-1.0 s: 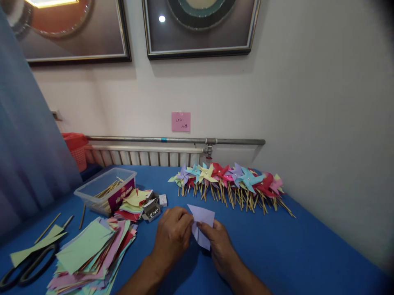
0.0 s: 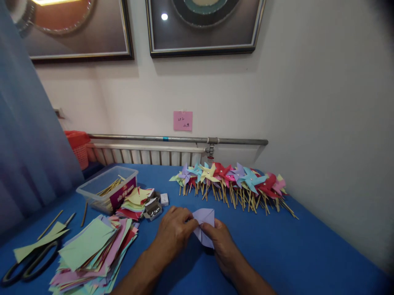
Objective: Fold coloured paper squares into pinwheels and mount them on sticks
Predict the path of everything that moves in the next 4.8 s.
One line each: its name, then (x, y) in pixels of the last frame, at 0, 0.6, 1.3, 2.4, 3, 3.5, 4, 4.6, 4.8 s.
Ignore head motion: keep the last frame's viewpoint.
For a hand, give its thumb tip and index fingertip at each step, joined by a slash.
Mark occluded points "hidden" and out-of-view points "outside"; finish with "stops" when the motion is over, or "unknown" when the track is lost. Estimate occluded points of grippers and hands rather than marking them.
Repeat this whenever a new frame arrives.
purple paper pinwheel: (204, 225) (204, 224) (198, 226) (194, 227) (197, 219) (198, 220) (202, 220) stops
left hand: (194, 221)/(198, 223) (191, 222)/(196, 225) (194, 224)/(191, 224) (190, 230)/(193, 222) (195, 221)/(191, 213) (188, 212)/(187, 213) (189, 218)/(195, 223) (193, 219)/(197, 224) (194, 220)/(197, 225)
right hand: (197, 222)/(195, 218) (197, 219)/(196, 217) (195, 224)/(193, 223) (195, 226)/(193, 227) (194, 220)/(193, 213) (196, 221)/(194, 216) unknown

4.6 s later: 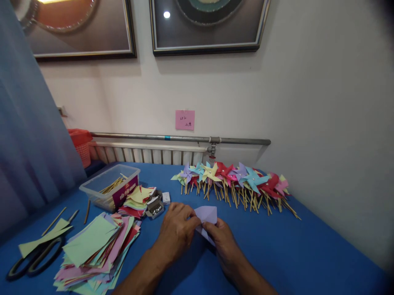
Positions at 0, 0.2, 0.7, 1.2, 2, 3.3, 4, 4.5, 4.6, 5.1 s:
purple paper pinwheel: (206, 220) (206, 220) (205, 217) (199, 219) (198, 228) (199, 219) (200, 220) (205, 222) stops
left hand: (195, 218)/(200, 223) (197, 219)/(199, 224) (194, 219)/(197, 222) (200, 224)/(195, 222) (189, 228)/(195, 213) (199, 223)/(195, 213) (189, 212)/(190, 215) (196, 219)/(201, 223) stops
right hand: (200, 218)/(196, 217) (201, 216)/(196, 217) (200, 218)/(198, 215) (198, 221)/(195, 217) (198, 229)/(191, 224) (196, 219)/(195, 216) stops

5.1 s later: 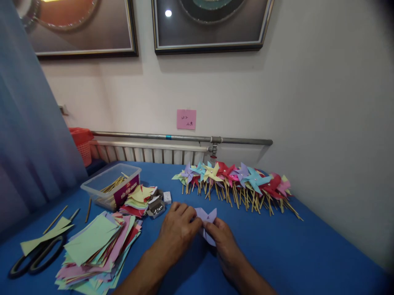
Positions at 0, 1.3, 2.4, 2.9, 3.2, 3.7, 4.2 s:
purple paper pinwheel: (206, 222) (201, 223) stops
left hand: (198, 220)/(200, 222) (200, 225)/(200, 221) (158, 203)/(160, 207) (154, 210)/(155, 213) stops

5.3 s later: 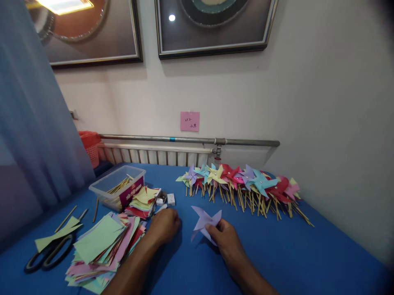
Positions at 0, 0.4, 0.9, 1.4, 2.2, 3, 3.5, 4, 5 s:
small metal thumbtack: hidden hidden (187, 219) (205, 226) (203, 225) (203, 225) hidden hidden (198, 220)
left hand: (175, 221)/(176, 225) (178, 228)/(181, 232) (185, 220)/(189, 222) (202, 224)/(205, 226) (200, 222)/(202, 228) (200, 222)/(202, 227) (198, 222)/(199, 224) (206, 223)/(200, 227) (204, 216)/(196, 225)

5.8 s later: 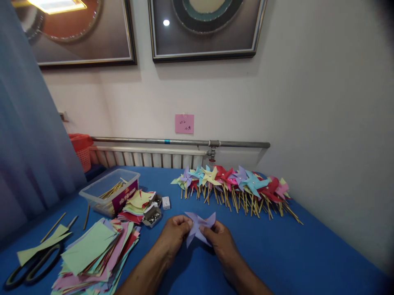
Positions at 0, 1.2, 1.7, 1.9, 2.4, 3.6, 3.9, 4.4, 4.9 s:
purple paper pinwheel: (199, 226) (203, 222) stops
small metal thumbtack: (192, 223) (197, 229) (196, 228) (195, 228) (197, 226) hidden hidden hidden hidden
left hand: (196, 220)/(191, 227) (193, 228)/(198, 223) (195, 226)/(198, 220) (194, 227)/(198, 221) (196, 223)/(199, 221) (194, 226)/(198, 215) (196, 226)/(198, 215) (196, 228)/(202, 222) (198, 228)/(202, 221)
right hand: (199, 224)/(197, 220) (201, 222)/(199, 217) stops

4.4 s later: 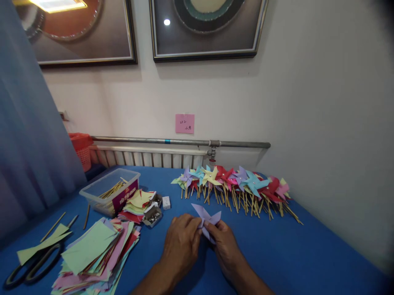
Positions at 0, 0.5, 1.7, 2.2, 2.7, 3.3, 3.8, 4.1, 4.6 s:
purple paper pinwheel: (206, 221) (206, 222) (205, 226) (206, 227) (200, 226) (200, 225) (199, 227) (198, 231) (197, 236)
left hand: (197, 228)/(203, 222) (199, 228)/(203, 221) (194, 225)/(202, 220) (194, 228)/(204, 224) (187, 216)/(193, 217) (198, 224)/(194, 230) (191, 216)/(186, 209) (197, 227)/(190, 209) (191, 238)/(197, 219)
right hand: (202, 219)/(202, 218) (202, 219)/(201, 215) (197, 226)/(195, 226) (197, 226)/(195, 226) (199, 222)/(196, 217) (199, 223)/(197, 219) (198, 226)/(195, 220) (195, 228)/(193, 225) (194, 238)/(194, 233)

